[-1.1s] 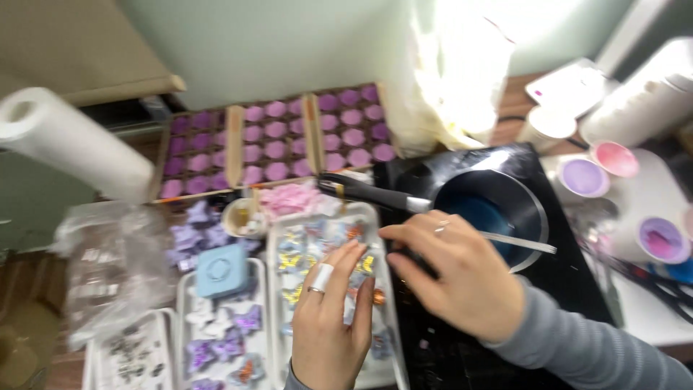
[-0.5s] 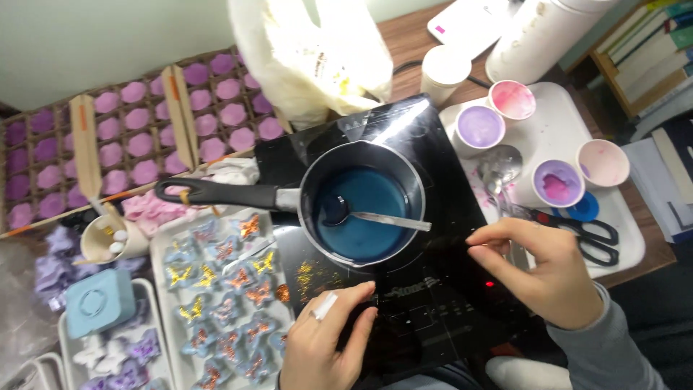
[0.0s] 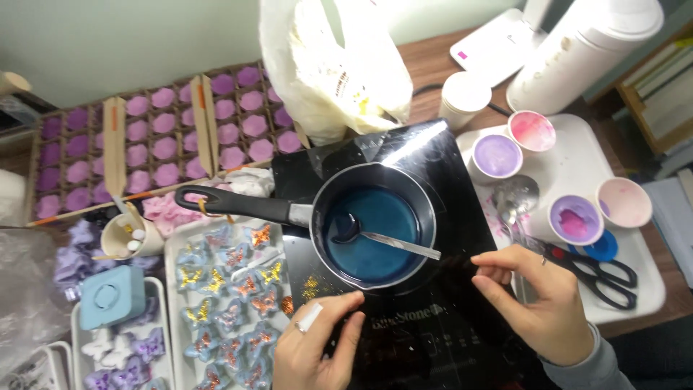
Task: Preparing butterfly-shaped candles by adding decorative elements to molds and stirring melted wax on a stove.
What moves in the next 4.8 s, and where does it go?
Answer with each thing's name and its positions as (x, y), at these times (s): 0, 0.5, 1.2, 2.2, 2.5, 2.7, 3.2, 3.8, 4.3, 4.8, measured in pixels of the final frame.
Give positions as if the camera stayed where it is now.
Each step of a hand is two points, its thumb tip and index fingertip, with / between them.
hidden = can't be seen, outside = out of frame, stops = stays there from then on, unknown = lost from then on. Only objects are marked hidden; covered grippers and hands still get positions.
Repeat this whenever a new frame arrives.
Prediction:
metal spoon: (384, 239) (385, 236) (361, 245) (359, 252) (358, 244) (358, 213) (357, 244) (359, 251) (363, 264) (360, 260)
left hand: (358, 313)/(354, 297) (288, 234)/(271, 197) (296, 247)/(283, 215) (298, 248)/(284, 215) (298, 248)/(284, 215) (298, 249)/(283, 218) (297, 250)/(283, 216) (298, 251)/(283, 218) (299, 251)/(282, 220) (293, 255)/(278, 224)
right hand: (477, 279)/(477, 257) (443, 249)/(439, 231) (402, 259)/(384, 243) (413, 276)/(386, 257) (411, 271)/(381, 255) (394, 234)/(377, 219) (406, 264)/(381, 254) (407, 272)/(384, 263) (409, 281)/(383, 271) (408, 288)/(381, 270)

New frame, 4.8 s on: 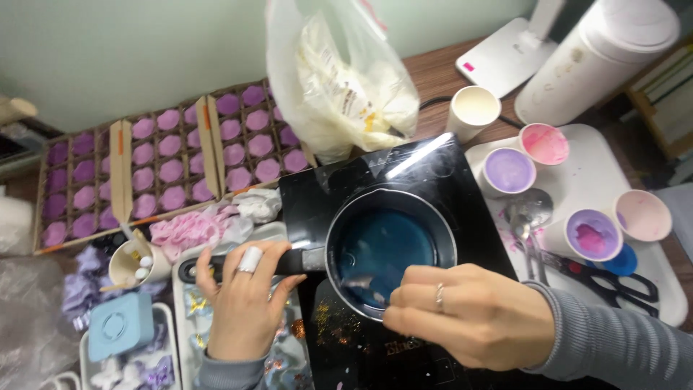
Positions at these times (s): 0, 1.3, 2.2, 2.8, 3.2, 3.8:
metal spoon: (371, 292) (375, 282) (386, 238) (416, 246) (378, 227) (411, 259)
right hand: (423, 324)/(394, 305) (422, 295)/(396, 287) (431, 244)/(419, 235) (439, 198)/(431, 210) (411, 206)/(403, 203) (455, 322)/(428, 294)

